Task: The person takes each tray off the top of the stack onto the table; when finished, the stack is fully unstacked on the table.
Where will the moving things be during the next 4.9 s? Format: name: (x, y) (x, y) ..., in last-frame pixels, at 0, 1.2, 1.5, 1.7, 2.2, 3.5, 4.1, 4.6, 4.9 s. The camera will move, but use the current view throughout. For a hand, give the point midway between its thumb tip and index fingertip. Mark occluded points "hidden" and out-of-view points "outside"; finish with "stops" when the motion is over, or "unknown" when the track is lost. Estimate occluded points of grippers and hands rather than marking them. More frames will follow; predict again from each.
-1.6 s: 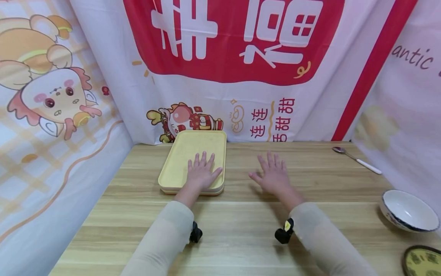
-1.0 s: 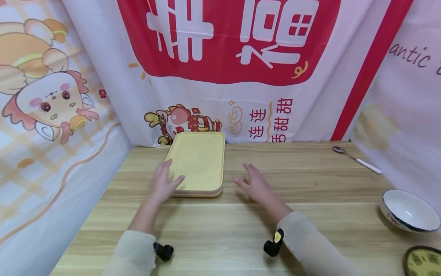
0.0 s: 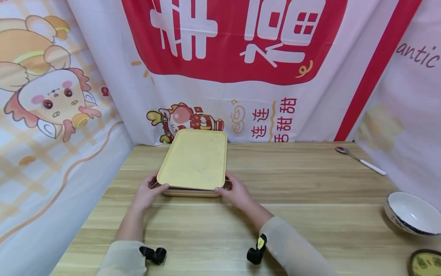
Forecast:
yellow tray: (195, 158) (168, 153) (142, 160) (136, 163) (130, 173) (136, 176) stops
left hand: (162, 176) (125, 174) (96, 182) (89, 185) (82, 193) (89, 194) (150, 178) (161, 183) (160, 183)

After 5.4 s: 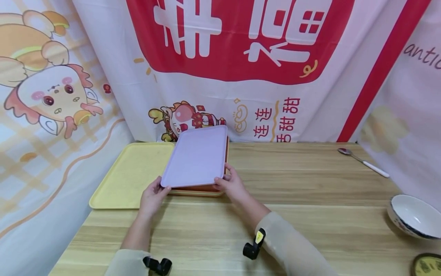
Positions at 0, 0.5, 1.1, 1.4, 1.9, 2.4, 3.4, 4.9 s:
purple tray: (197, 156) (208, 153) (240, 150) (255, 154) (257, 161) (256, 165) stops
orange tray: (207, 187) (207, 187) (207, 187) (207, 187) (207, 187) (207, 187) (207, 187) (199, 159)
right hand: (217, 170) (231, 167) (268, 167) (283, 170) (285, 177) (283, 183) (236, 172) (223, 171)

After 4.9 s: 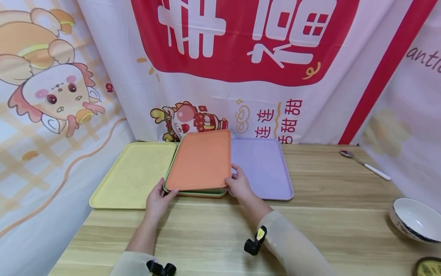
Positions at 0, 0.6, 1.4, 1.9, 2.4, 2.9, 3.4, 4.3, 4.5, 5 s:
orange tray: (201, 159) (229, 149) (297, 148) (320, 156) (320, 163) (321, 169) stops
green tray: (203, 193) (203, 193) (203, 193) (203, 193) (203, 193) (203, 193) (203, 193) (203, 193) (203, 193) (200, 163)
right hand: (225, 172) (257, 165) (327, 166) (351, 171) unknown

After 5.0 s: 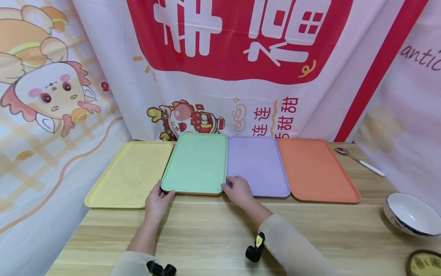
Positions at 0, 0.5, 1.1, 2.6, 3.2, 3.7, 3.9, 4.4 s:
green tray: (197, 162) (197, 160) (199, 157) (259, 169) (257, 203) (256, 226) (257, 229) (255, 237)
right hand: (221, 180) (219, 176) (220, 174) (304, 167) (296, 175) (289, 187) (287, 189) (285, 195)

